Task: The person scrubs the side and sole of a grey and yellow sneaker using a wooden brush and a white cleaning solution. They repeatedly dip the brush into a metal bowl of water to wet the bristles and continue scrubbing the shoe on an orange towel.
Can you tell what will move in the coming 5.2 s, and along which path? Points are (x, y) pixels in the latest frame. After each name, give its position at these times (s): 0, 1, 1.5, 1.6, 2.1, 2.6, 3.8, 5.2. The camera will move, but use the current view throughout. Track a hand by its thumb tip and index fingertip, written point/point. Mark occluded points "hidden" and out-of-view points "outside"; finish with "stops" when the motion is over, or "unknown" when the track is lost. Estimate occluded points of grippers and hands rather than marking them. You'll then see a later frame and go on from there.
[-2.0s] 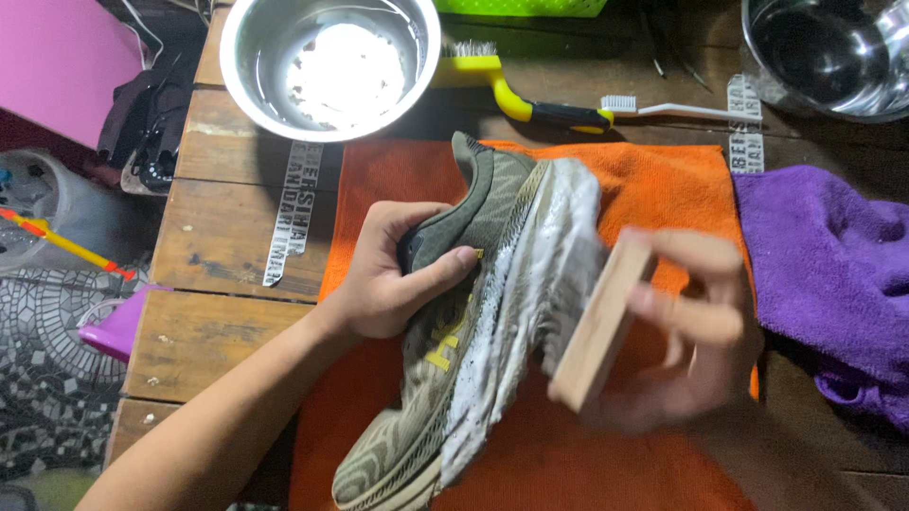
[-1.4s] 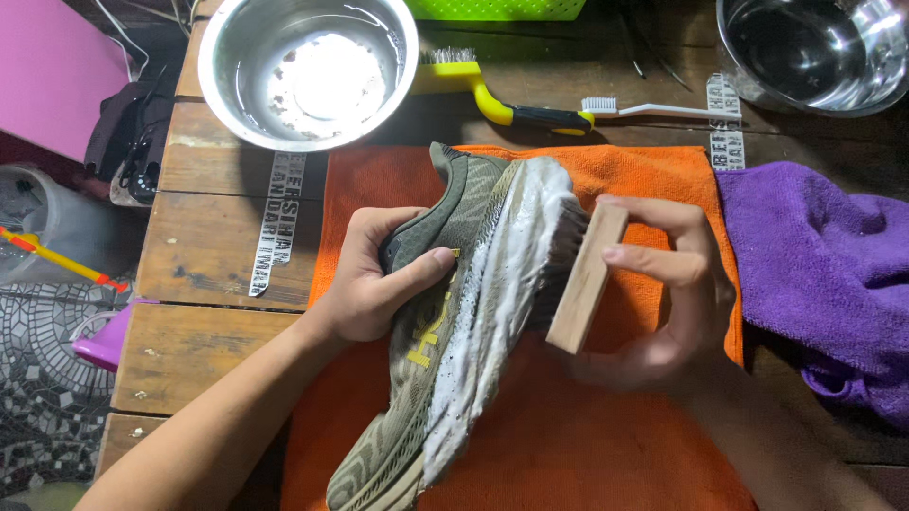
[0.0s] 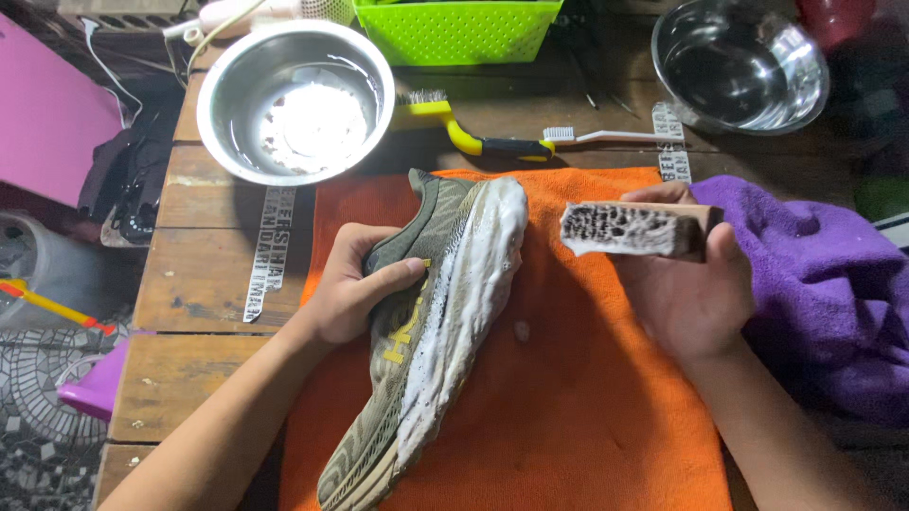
wooden scrub brush: (639, 231) (528, 307) (507, 358) (526, 285) (605, 245) (613, 220) (543, 287) (302, 73)
left hand: (424, 264)/(397, 285) (422, 263)/(422, 270) (426, 264)/(403, 282) (424, 263)/(401, 281) (410, 259)/(398, 274) (395, 244)/(384, 258) (431, 263)/(411, 281) (430, 260)/(435, 268)
right hand: (716, 234)/(642, 204) (510, 367)/(550, 302) (505, 395)/(529, 329) (510, 344)/(545, 290) (654, 260)/(612, 217) (688, 195)/(603, 184) (509, 357)/(568, 268) (335, 156)/(283, 45)

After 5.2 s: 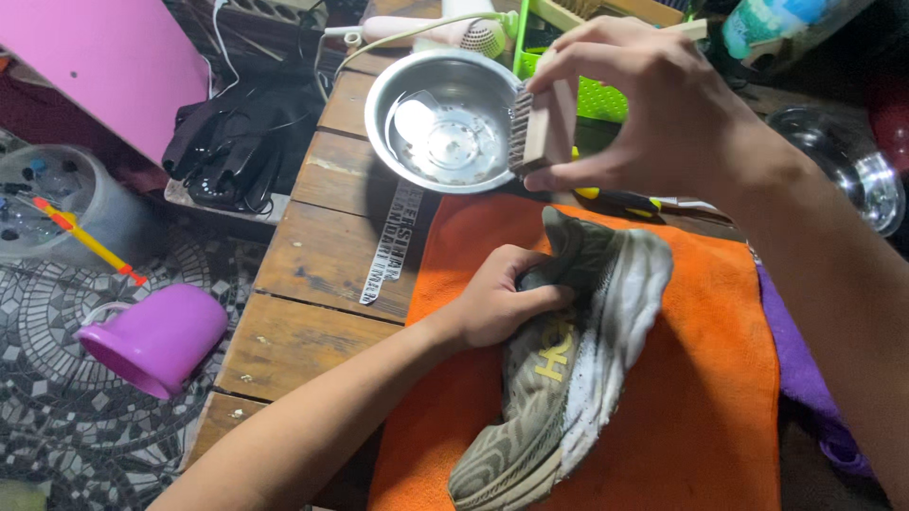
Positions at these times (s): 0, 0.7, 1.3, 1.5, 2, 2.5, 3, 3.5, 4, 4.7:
wooden scrub brush: (543, 126) (477, 137) (478, 140) (480, 140) (514, 133) (548, 154) (709, 192) (681, 430) (647, 415) (679, 341)
left hand: (574, 300)/(569, 307) (577, 304)/(566, 311) (579, 304)/(572, 310) (579, 305)/(573, 308) (579, 306)/(556, 318) (585, 303)/(553, 317) (586, 304)/(565, 317) (577, 299)/(577, 305) (575, 301)/(556, 310) (574, 288)/(542, 307)
right hand: (540, 196)/(536, 103) (506, 166)/(452, 123) (510, 166)/(451, 135) (514, 168)/(453, 131) (531, 191)/(498, 115) (542, 203)/(541, 123) (690, 233)/(745, 165) outside/(713, 422) (629, 473)/(670, 401) (637, 403)/(699, 337)

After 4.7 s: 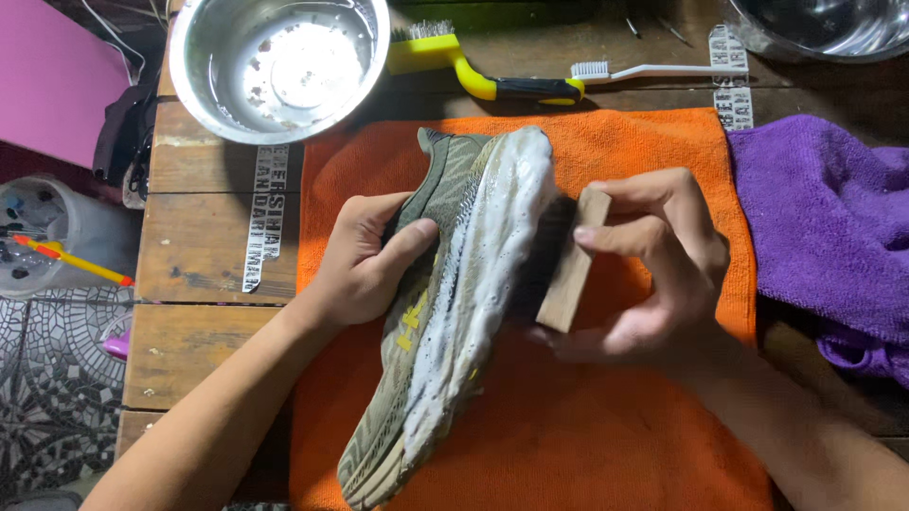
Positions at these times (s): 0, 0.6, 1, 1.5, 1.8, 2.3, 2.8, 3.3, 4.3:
wooden scrub brush: (562, 258) (548, 307) (564, 248) (561, 294) (563, 267) (553, 288) (586, 197) (568, 287) (594, 199)
left hand: (432, 218)/(406, 249) (428, 203)/(387, 250) (429, 201)/(388, 246) (425, 197)/(385, 243) (427, 201)/(399, 244) (424, 203)/(397, 247) (428, 201)/(397, 244) stops
right hand: (520, 344)/(585, 247) (528, 388)/(565, 284) (544, 355)/(582, 253) (554, 328)/(586, 273) (555, 329)/(588, 257) (568, 352)/(575, 265) (556, 269)/(609, 209) (561, 336)/(596, 274) (559, 287)/(618, 207)

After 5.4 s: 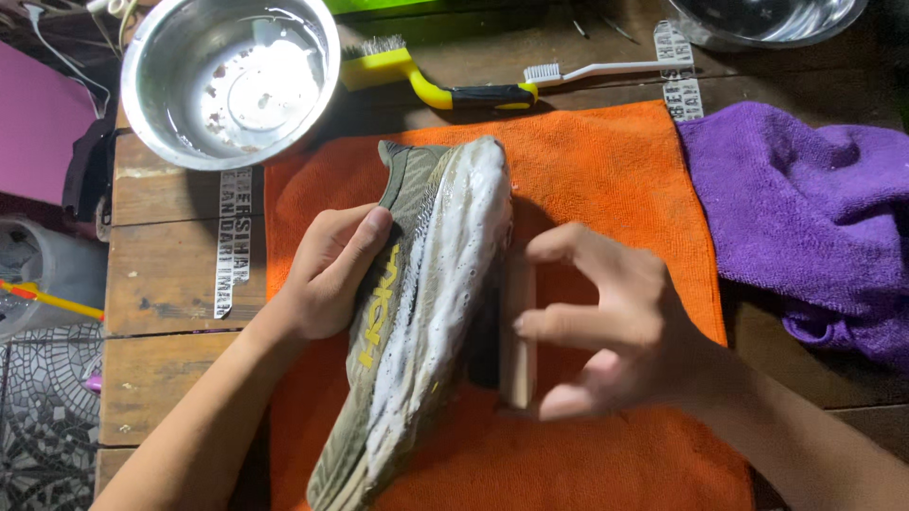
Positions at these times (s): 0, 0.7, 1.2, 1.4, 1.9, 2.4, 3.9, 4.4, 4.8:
grey and yellow sneaker: (415, 312) (417, 321) (417, 320) (417, 320) (415, 320) (413, 321) (411, 324) (406, 344) (406, 330)
wooden scrub brush: (507, 326) (535, 266) (538, 260) (514, 309) (528, 270) (530, 262) (518, 340) (449, 395) (442, 384)
left hand: (385, 217)/(356, 261) (399, 223)/(358, 265) (398, 222)/(359, 264) (395, 219)/(360, 264) (393, 218)/(358, 263) (392, 218)/(358, 262) (389, 226)/(376, 266) (387, 262)/(408, 274) (402, 264)/(411, 276)
right hand: (506, 399)/(531, 321) (509, 352)/(555, 270) (519, 333)/(562, 270) (500, 368)/(537, 298) (511, 337)/(539, 274) (520, 324)/(560, 273) (518, 432)/(527, 331) outside/(464, 351) (445, 492)/(458, 343)

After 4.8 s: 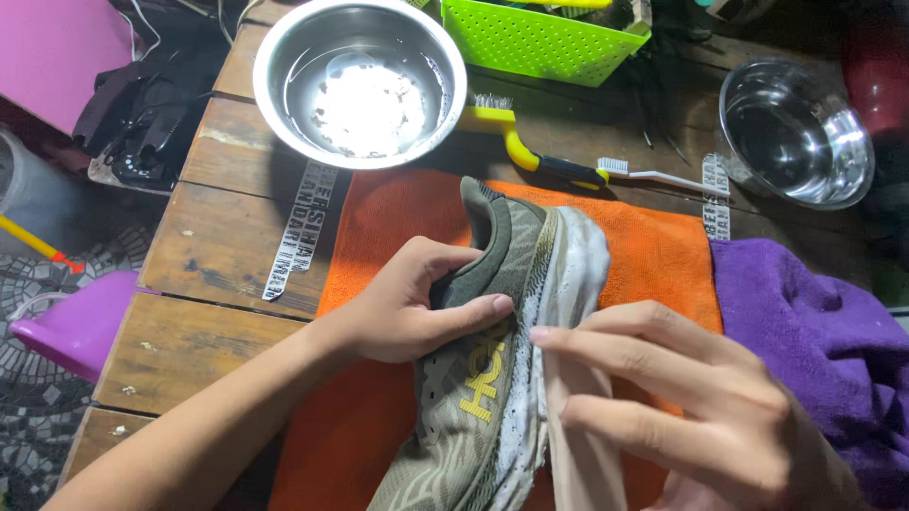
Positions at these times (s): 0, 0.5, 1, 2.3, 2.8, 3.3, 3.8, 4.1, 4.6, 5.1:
grey and yellow sneaker: (491, 362) (491, 352) (495, 353) (496, 351) (498, 355) (490, 348) (462, 345) stops
wooden scrub brush: (582, 423) (589, 329) (587, 380) (592, 333) (585, 379) (607, 287) (565, 353) (545, 370) (552, 347) (580, 282)
left hand: (509, 303)/(501, 314) (513, 304)/(484, 318) (511, 297)/(479, 320) (518, 301)/(484, 319) (517, 303)/(480, 321) (505, 295)/(475, 311) (478, 273)/(451, 286) (471, 271)/(451, 284) (463, 264)/(455, 278) (474, 249)/(435, 275)
right hand: outside/(581, 389) (572, 441)/(590, 327) (550, 436)/(580, 336) (549, 415)/(589, 308) (552, 468)/(583, 341) (565, 382)/(624, 275) (526, 414)/(560, 331) (545, 371)/(543, 352) (546, 362)/(560, 342) (548, 337)/(592, 277)

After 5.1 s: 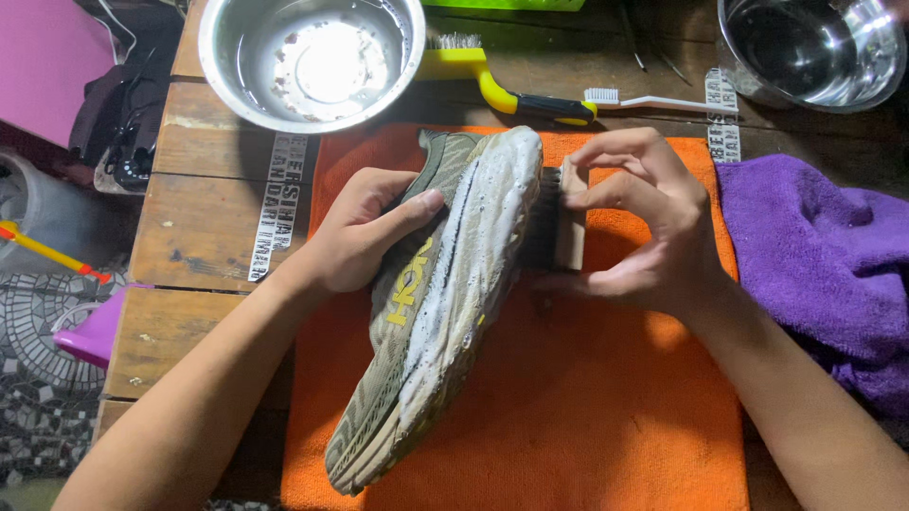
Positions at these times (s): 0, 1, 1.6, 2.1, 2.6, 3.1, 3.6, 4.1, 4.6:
wooden scrub brush: (560, 219) (564, 241) (541, 303) (567, 242) (529, 314) (556, 246) (553, 260) (534, 308) (560, 241)
right hand: (533, 282)/(572, 211) (543, 301)/(591, 184) (525, 340)/(573, 248) (538, 297)/(599, 207) (524, 346)/(563, 267) (540, 303)/(595, 217) (535, 321)/(589, 234) (534, 338)/(577, 249) (541, 317)/(604, 205)

